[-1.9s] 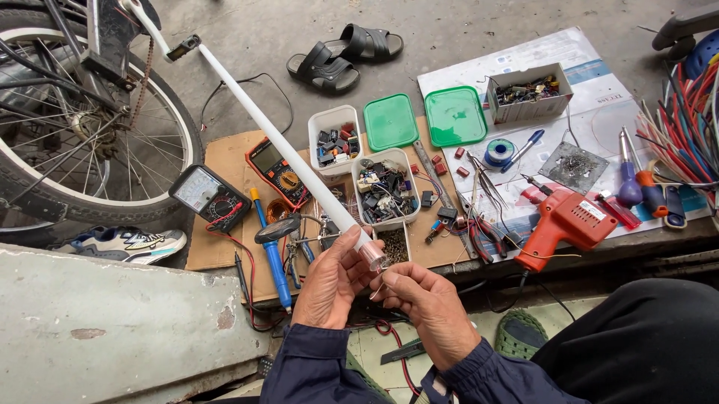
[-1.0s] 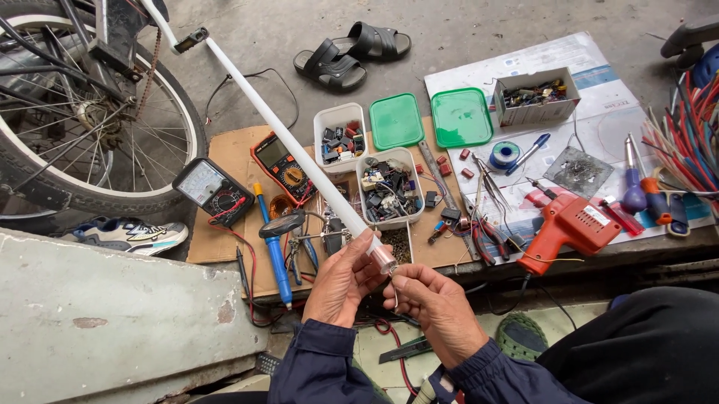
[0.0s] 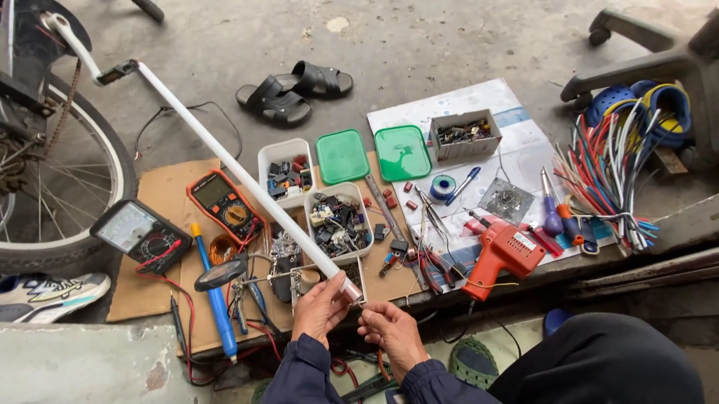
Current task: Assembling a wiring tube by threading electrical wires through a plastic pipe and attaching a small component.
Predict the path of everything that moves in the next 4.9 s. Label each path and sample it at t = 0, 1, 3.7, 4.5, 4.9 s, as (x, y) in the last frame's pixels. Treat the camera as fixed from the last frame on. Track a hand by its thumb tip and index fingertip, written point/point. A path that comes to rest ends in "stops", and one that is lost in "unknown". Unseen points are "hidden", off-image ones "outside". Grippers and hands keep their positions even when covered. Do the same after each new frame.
small round end cap with white wires: (411, 255) (411, 255) (408, 249) (398, 265) (368, 335)
left hand: (342, 274)/(341, 278) (334, 283)/(334, 291) unknown
right hand: (365, 308)/(362, 310) (365, 325)/(365, 318) (409, 257)/(409, 250) (393, 276)/(405, 264) (368, 346)/(372, 325)

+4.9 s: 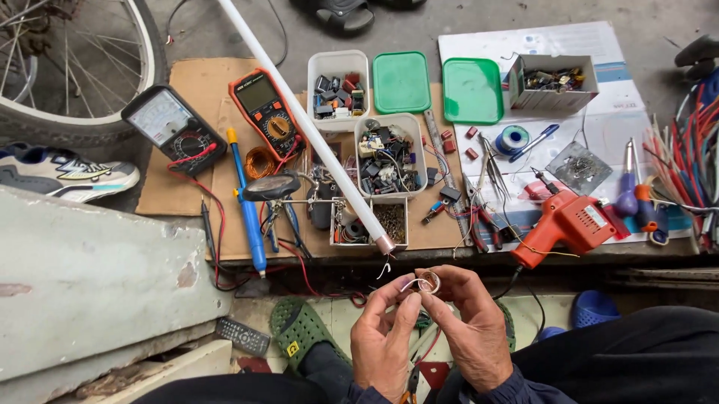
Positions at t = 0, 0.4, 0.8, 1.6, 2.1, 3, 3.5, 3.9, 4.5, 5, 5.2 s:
small round end cap with white wires: (427, 283) (427, 286) (421, 287) (416, 290) (412, 298) (410, 303) (435, 321) (432, 323) (431, 324) (429, 318) (421, 313)
left hand: (415, 297)/(411, 278) (421, 305)/(413, 284) (421, 304)/(412, 283) (418, 302)/(412, 288) (411, 297)/(410, 294) (404, 299)/(415, 298) (432, 313)/(434, 324) (418, 310)/(435, 316) (426, 314)/(431, 319) (420, 312)/(420, 309) (410, 304)/(408, 296)
right hand: (424, 294)/(430, 273) (426, 300)/(421, 277) (424, 299)/(414, 279) (417, 305)/(419, 287) (411, 309)/(415, 292) (413, 314)/(415, 289) (423, 297)/(416, 299) (433, 294)/(424, 298) (430, 297)/(422, 302) (427, 297)/(422, 300) (423, 300)/(419, 301)

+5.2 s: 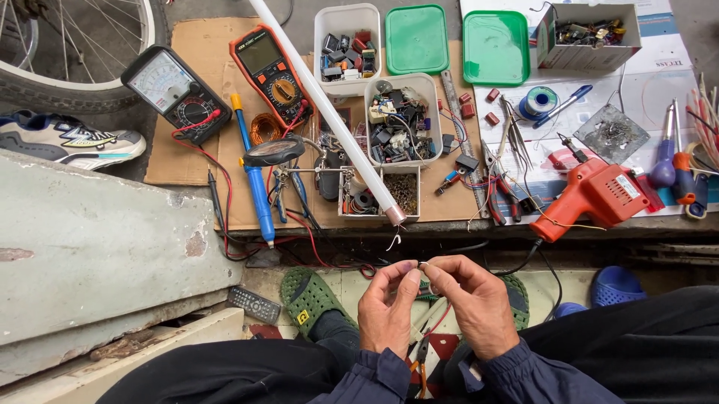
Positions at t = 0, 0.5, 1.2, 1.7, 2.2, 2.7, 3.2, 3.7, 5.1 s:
small round end cap with white wires: (427, 284) hidden hidden hidden hidden (441, 277) (434, 274) (430, 272) (426, 270)
right hand: (430, 271)/(426, 271) (420, 279)/(417, 279) (426, 278)/(421, 278) (421, 279)/(420, 280) (425, 279)/(417, 277) (447, 258)/(437, 257) (443, 262)/(434, 253) (445, 262)/(436, 255) (445, 264)/(439, 263)

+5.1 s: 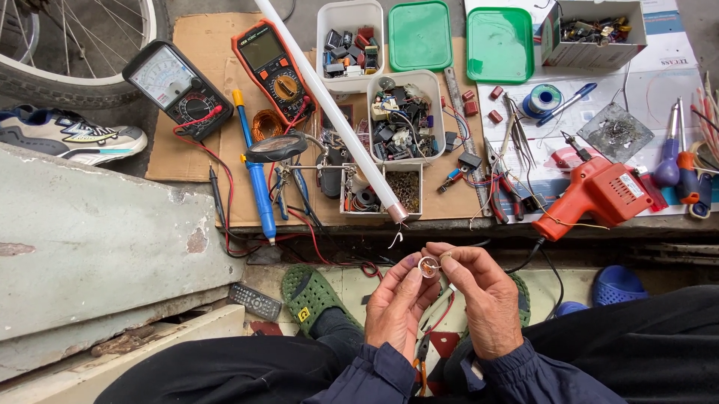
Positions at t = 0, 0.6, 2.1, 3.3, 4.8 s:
left hand: (415, 274)/(418, 257) (415, 274)/(418, 258) (415, 272)/(418, 260) (403, 267)/(408, 262) (402, 234)/(399, 233)
right hand: (447, 262)/(441, 260) (446, 261)/(439, 260) (444, 259)/(436, 256) (447, 254)/(437, 251) (409, 228)/(409, 233)

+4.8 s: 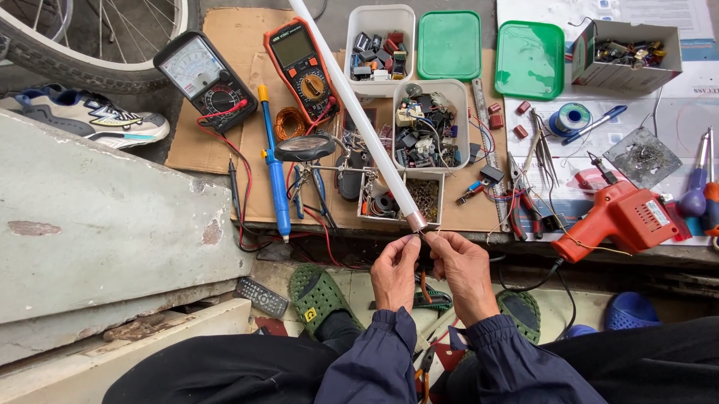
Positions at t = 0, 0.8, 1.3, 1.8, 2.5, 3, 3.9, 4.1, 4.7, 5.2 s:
right hand: (428, 235)/(427, 241) (433, 231)/(431, 236) (432, 232)/(429, 236) (434, 235)/(431, 239) (431, 243)/(428, 250) (432, 241)/(435, 259) (430, 251)/(422, 250) (426, 252)/(418, 249) (453, 238)/(426, 242) (423, 251)/(418, 245)

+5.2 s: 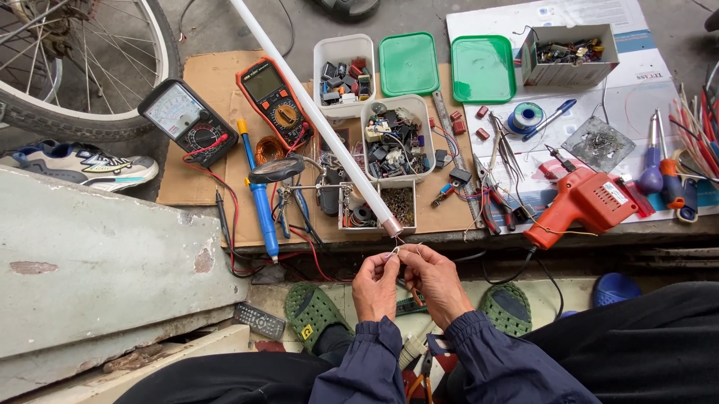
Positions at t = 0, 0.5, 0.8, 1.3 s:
long white plastic tube: (299, 92) (299, 92) (299, 92) (303, 66)
left hand: (397, 257)/(394, 257) (390, 256)/(390, 257) (380, 237)/(377, 239) (391, 215)/(380, 221)
right hand: (401, 256)/(397, 251) (401, 256)/(397, 252) (415, 246)/(407, 240) (423, 241)/(413, 237)

